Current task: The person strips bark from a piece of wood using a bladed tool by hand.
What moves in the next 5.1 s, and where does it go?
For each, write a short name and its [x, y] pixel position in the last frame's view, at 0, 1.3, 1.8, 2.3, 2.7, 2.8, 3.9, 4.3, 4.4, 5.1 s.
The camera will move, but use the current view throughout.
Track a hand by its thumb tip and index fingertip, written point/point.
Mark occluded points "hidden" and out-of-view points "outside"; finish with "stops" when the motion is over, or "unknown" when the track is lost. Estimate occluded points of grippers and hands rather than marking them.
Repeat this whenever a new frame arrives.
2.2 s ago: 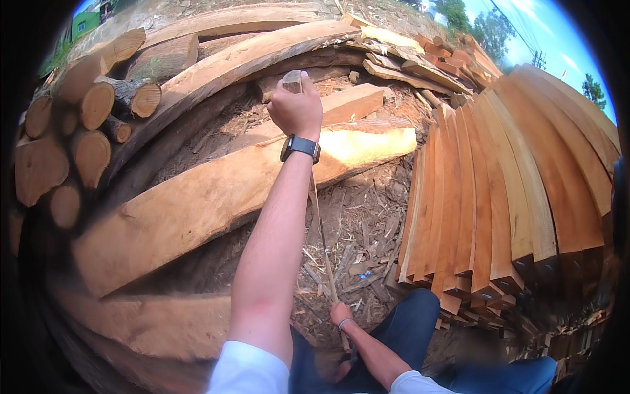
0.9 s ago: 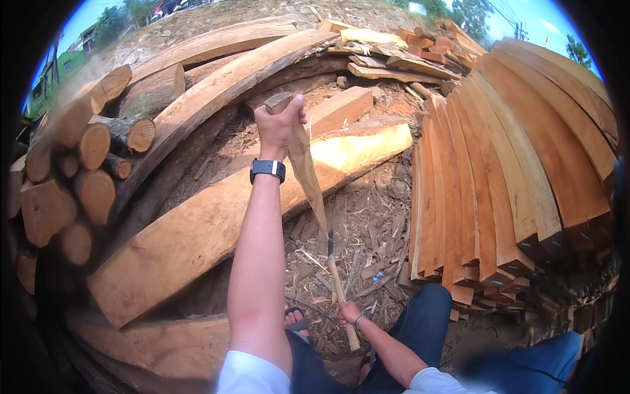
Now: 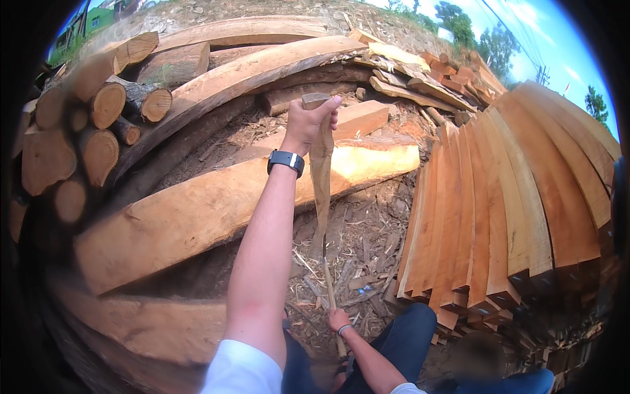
tapered wooden stick: [321, 167] [311, 172] [315, 179] [318, 180] [319, 183] [316, 182] [317, 180] [313, 181] [313, 185] [305, 174]
machete with long wooden handle: [330, 286] [336, 269] [335, 278] [335, 285] [331, 288] [327, 286] [330, 284] [326, 287] [332, 279] [332, 276]
left hand: [339, 98]/[335, 107] [337, 96]/[334, 106] [331, 96]/[328, 106] [336, 93]/[334, 105] [343, 96]/[340, 106] [344, 96]/[341, 106] [338, 92]/[335, 102] [333, 92]/[330, 102] [333, 93]/[331, 101] [325, 97]/[322, 104]

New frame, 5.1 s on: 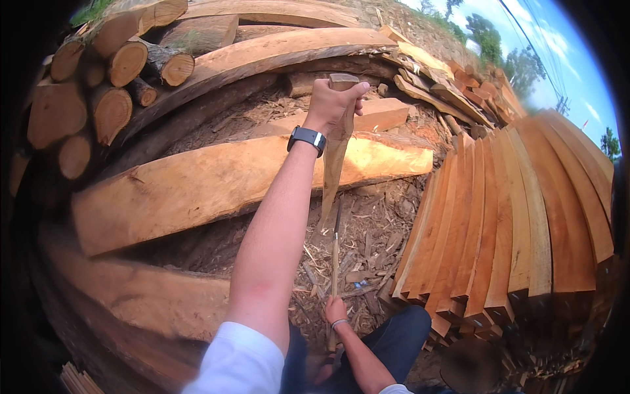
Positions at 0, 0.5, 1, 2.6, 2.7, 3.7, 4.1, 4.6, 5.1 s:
tapered wooden stick: [335, 158] [327, 153] [332, 158] [337, 174] [339, 174] [348, 169] [346, 168] [346, 168] [339, 158]
machete with long wooden handle: [335, 266] [331, 273] [329, 279] [330, 278] [330, 278] [336, 276] [333, 275] [336, 268] [339, 266]
left hand: [368, 84]/[363, 91] [355, 79]/[348, 87] [352, 77]/[347, 87] [356, 73]/[348, 80] [361, 75]/[354, 82] [384, 85]/[380, 95] [377, 82]/[373, 96] [378, 83]/[374, 96] [366, 81]/[361, 91]

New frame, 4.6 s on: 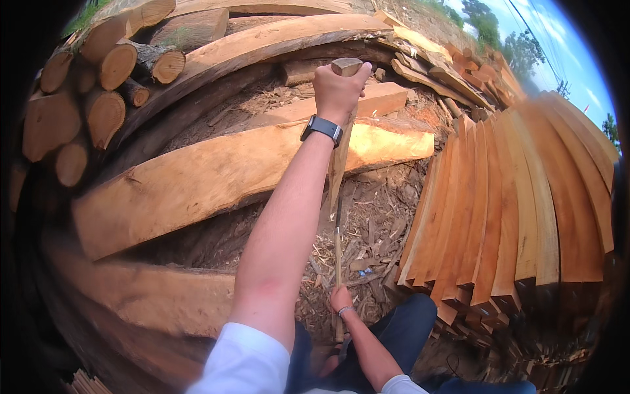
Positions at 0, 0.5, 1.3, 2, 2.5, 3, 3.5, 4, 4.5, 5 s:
tapered wooden stick: [340, 156] [332, 145] [343, 138] [340, 152] [402, 279] hidden hidden hidden hidden hidden
machete with long wooden handle: [338, 257] [340, 255] [336, 255] [329, 261] [359, 223] [385, 220] [392, 225] [401, 231] [396, 229] [393, 225]
left hand: [368, 66]/[364, 79] [355, 65]/[351, 75] [349, 62]/[343, 67] [323, 58]/[321, 66] [434, 200]/[423, 195] [480, 331]/[476, 322] [473, 369]/[472, 359] [465, 361]/[464, 351] [462, 355]/[461, 343] [458, 340]/[456, 328]
right hand: [333, 288]/[338, 289] [332, 288]/[337, 289] [333, 288]/[336, 288] [318, 288]/[318, 289] [349, 252]/[341, 256] [370, 230]/[354, 241] [388, 235]/[371, 247] [379, 233]/[363, 246] [377, 231]/[362, 245] [369, 233]/[355, 246]

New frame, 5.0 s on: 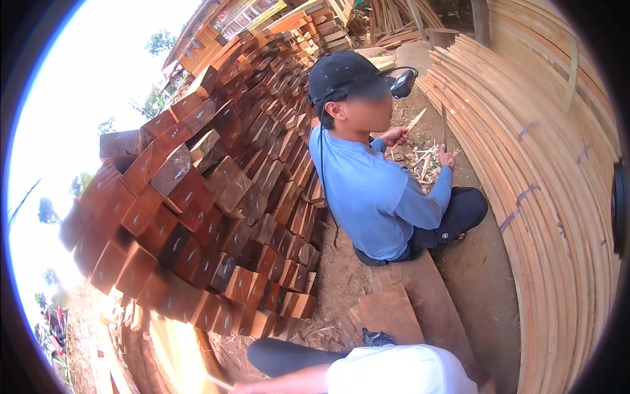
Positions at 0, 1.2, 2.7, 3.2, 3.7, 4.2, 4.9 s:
machete with long wooden handle: [217, 381] [225, 388] outside outside outside outside outside
left hand: [246, 351]/[240, 352] outside outside outside outside outside outside
right hand: outside outside outside outside outside/[235, 388] outside/[239, 392] outside/[242, 389]

